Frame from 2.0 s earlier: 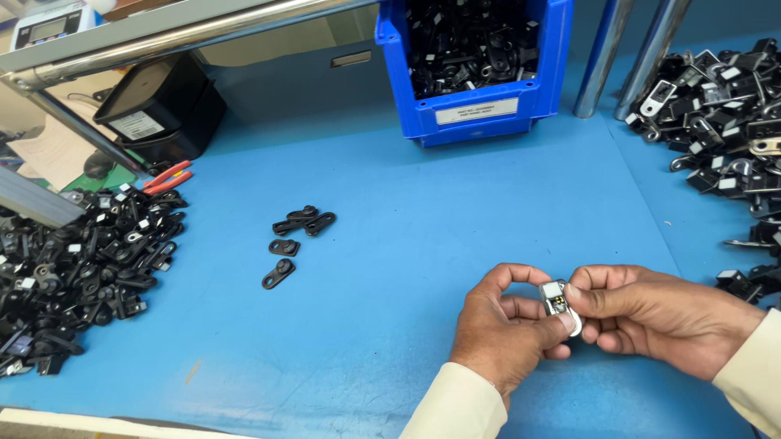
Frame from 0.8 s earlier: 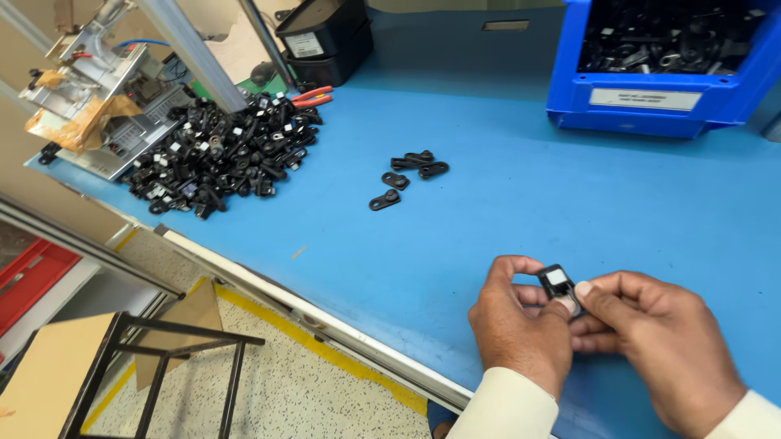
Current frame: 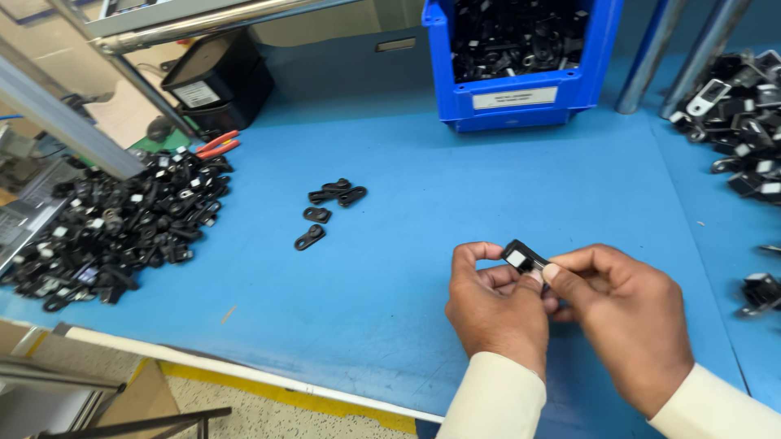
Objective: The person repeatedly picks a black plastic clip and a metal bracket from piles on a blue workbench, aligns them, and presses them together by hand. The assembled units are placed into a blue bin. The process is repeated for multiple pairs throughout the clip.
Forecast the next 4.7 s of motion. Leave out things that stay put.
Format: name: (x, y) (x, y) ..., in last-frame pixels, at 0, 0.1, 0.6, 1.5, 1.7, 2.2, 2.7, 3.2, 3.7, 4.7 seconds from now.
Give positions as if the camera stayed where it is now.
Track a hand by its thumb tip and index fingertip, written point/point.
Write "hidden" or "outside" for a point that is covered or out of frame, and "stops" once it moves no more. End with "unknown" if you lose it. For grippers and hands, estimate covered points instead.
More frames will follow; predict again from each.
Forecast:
black clip and metal bracket assembly: (526, 260) (524, 259) (545, 272) (549, 275) (541, 264) (552, 272) (560, 267) (538, 260) (550, 274) (568, 276)
left hand: (537, 269)/(507, 253) (535, 265)/(502, 252) (544, 264)/(529, 252) (555, 273)/(542, 270) (541, 258)/(529, 265) (548, 266)/(534, 262) (553, 264)/(538, 271) (546, 260)/(529, 261) (561, 277)/(546, 278) (545, 275)/(549, 265)
right hand: (556, 274)/(548, 273) (555, 274)/(548, 266) (579, 279)/(572, 289) (582, 270)/(586, 268) (617, 264)/(590, 284) (593, 273)/(577, 283) (593, 273)/(575, 297) (599, 280)/(588, 277) (574, 258)/(574, 266) (603, 277)/(592, 274)

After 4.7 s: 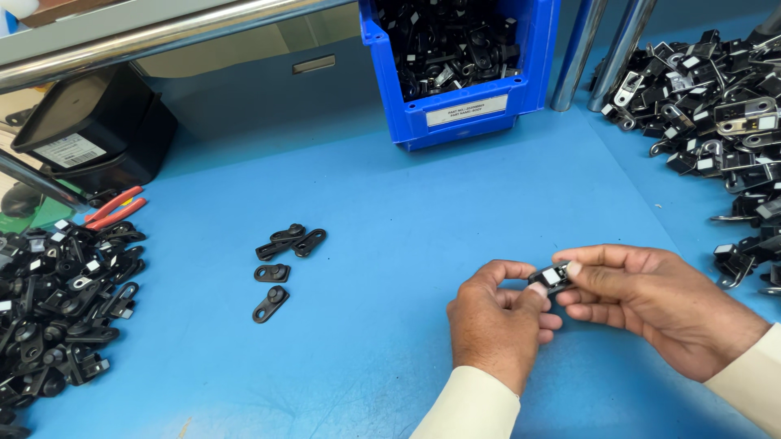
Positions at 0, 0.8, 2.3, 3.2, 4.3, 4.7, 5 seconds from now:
black clip and metal bracket assembly: (553, 278) (475, 100) hidden hidden hidden hidden hidden
black plastic clip: (270, 304) (270, 304) (523, 303) (520, 308) (563, 311) (564, 300) (559, 296)
metal bracket with white square: hidden hidden (757, 250) (648, 265) (576, 318) (572, 300) (560, 295)
left hand: (539, 285)/(537, 273) (448, 283)/(437, 273) (520, 290)/(504, 285) (512, 307)/(506, 317) (543, 299)/(543, 312) (548, 321)/(544, 313) (552, 324)/(549, 310)
right hand: (582, 270)/(567, 268) (504, 89)/(504, 77) (694, 256)/(698, 252) (636, 278)/(645, 252) (579, 332)/(570, 298) (573, 313)/(573, 299) (579, 297)/(569, 296)

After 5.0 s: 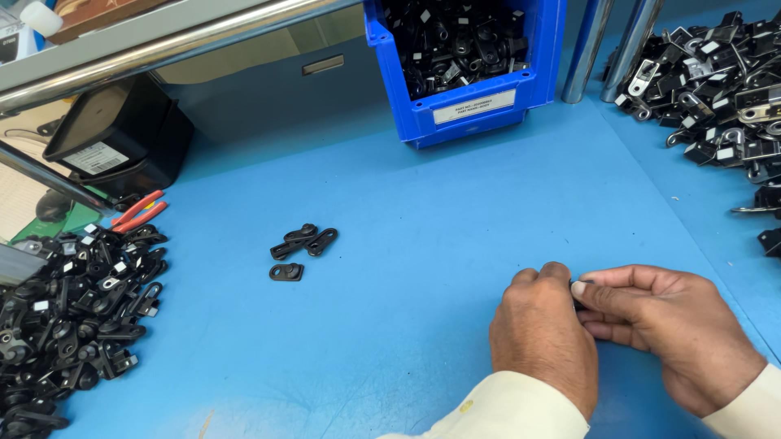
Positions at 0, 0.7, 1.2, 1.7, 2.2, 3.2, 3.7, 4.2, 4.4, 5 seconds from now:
black plastic clip: (569, 293) (557, 284) (580, 309) (561, 305) (562, 295) (556, 289) (576, 293) (559, 285) (570, 289) (562, 291)
metal bracket with white square: (575, 290) (560, 284) (574, 299) (565, 304) (569, 294) (552, 292) (580, 296) (564, 286) (574, 292) (566, 286)
left hand: (566, 320)/(562, 306) (561, 308)/(543, 269) (584, 312)/(563, 282) (556, 321)/(547, 283) (565, 311)/(555, 277) (569, 296)/(529, 278) (576, 296)/(564, 285) (555, 283)/(546, 284) (569, 293)/(563, 291) (565, 302)/(546, 279)
right hand: (594, 293)/(584, 292) (576, 281)/(574, 282) (594, 289)/(586, 309) (585, 311)/(582, 307) (594, 307)/(581, 317) (593, 300)/(585, 299) (601, 297)/(589, 307) (601, 300)/(585, 296) (596, 291)/(588, 289) (597, 282)/(584, 288)

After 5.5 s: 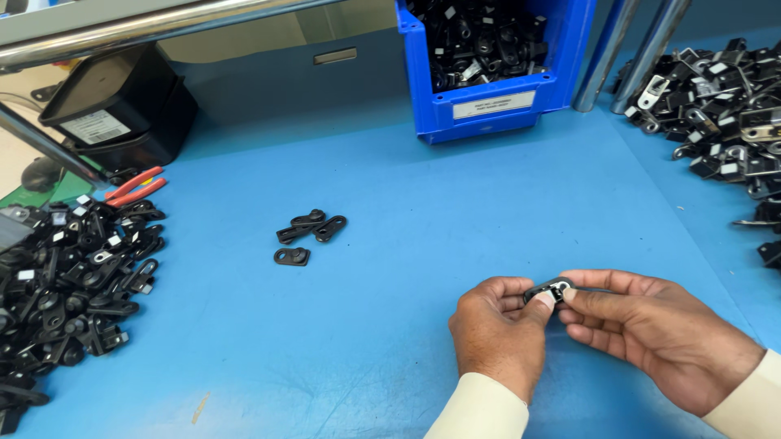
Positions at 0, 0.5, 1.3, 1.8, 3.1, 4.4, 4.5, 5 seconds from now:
black plastic clip: (548, 291) (510, 168) hidden hidden hidden hidden hidden hidden
metal bracket with white square: (553, 291) (515, 165) hidden hidden hidden hidden hidden hidden
black plastic clip: (331, 228) (331, 228) (333, 225) (403, 246) (532, 299) (570, 292) (571, 290) (576, 279)
metal bracket with white square: hidden hidden hidden (763, 223) (598, 254) (570, 310) (576, 314) (572, 288)
left hand: (544, 298)/(533, 288) (508, 279)/(489, 263) (327, 244)/(326, 221) (396, 251)/(393, 248) (506, 295)/(504, 291) (553, 303)/(541, 306) (556, 306)/(547, 300) (559, 298)/(555, 286)
right hand: (580, 295)/(568, 289) (539, 149)/(525, 143) (743, 276)/(727, 268) (742, 217)/(728, 220) (591, 264)/(593, 238) (574, 328)/(571, 297) (575, 327)/(568, 296) (579, 301)/(574, 275)

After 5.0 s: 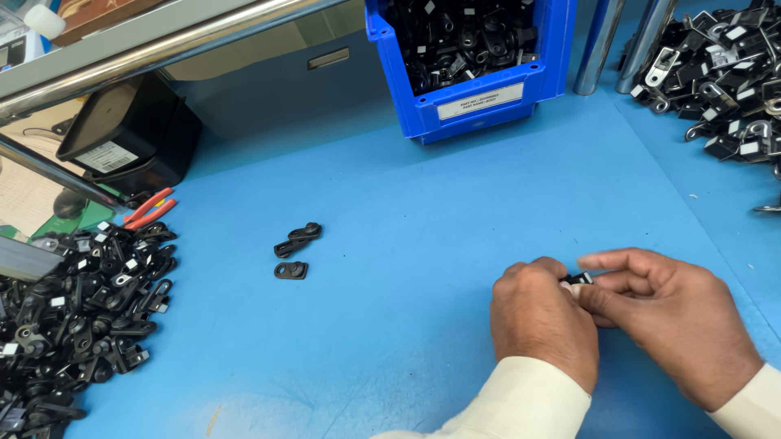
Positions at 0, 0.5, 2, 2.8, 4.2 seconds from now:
black plastic clip: (569, 280) (569, 296) (586, 304) (564, 285) (573, 279)
metal bracket with white square: (581, 280) (578, 293) (585, 298) (567, 285) (579, 279)
left hand: (563, 294)/(560, 281) (566, 299)/(542, 275) (601, 313)/(578, 276) (579, 300)/(554, 267) (569, 271)/(545, 265)
right hand: (589, 293)/(584, 266) (591, 281)/(585, 275) (601, 286)/(602, 308) (603, 300)/(591, 309) (611, 272)/(601, 283)

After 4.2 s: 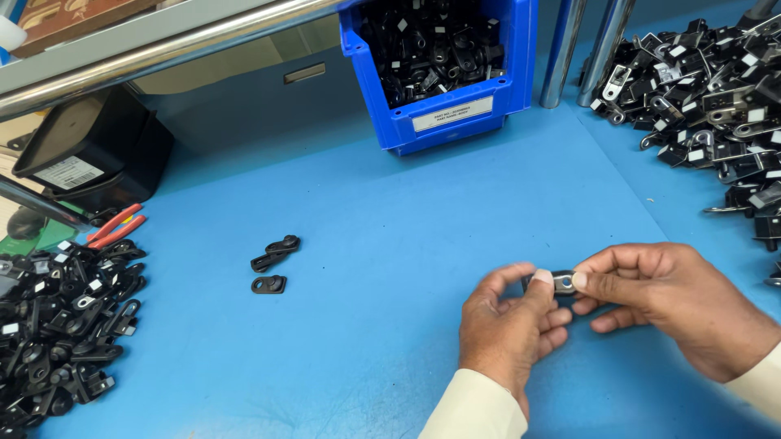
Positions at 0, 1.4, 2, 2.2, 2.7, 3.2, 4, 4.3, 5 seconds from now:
black plastic clip: (549, 283) (540, 279) (531, 306) (487, 218) hidden hidden hidden hidden hidden
metal bracket with white square: (555, 283) (545, 278) (537, 301) (491, 215) hidden hidden hidden hidden hidden
black plastic clip: (267, 260) (267, 260) (267, 260) (267, 260) (267, 260) (358, 231) (511, 292) (511, 297) (519, 285)
metal bracket with white square: hidden hidden hidden hidden hidden hidden (614, 241) (616, 232) (599, 232)
left hand: (545, 275)/(523, 271) (551, 283)/(521, 271) (538, 322)/(523, 291) (475, 324)/(466, 299) (270, 260)/(251, 234) (368, 235)/(355, 215) (514, 306)/(509, 263) (505, 303)/(490, 266) (506, 275)/(517, 265)
right hand: (584, 274)/(576, 286) (578, 270)/(564, 266) (555, 292)/(552, 295) (513, 200)/(502, 195) (597, 304)/(593, 299) (727, 213)/(731, 207) (633, 260)/(631, 235) (660, 222)/(656, 204) (589, 248)/(602, 220)

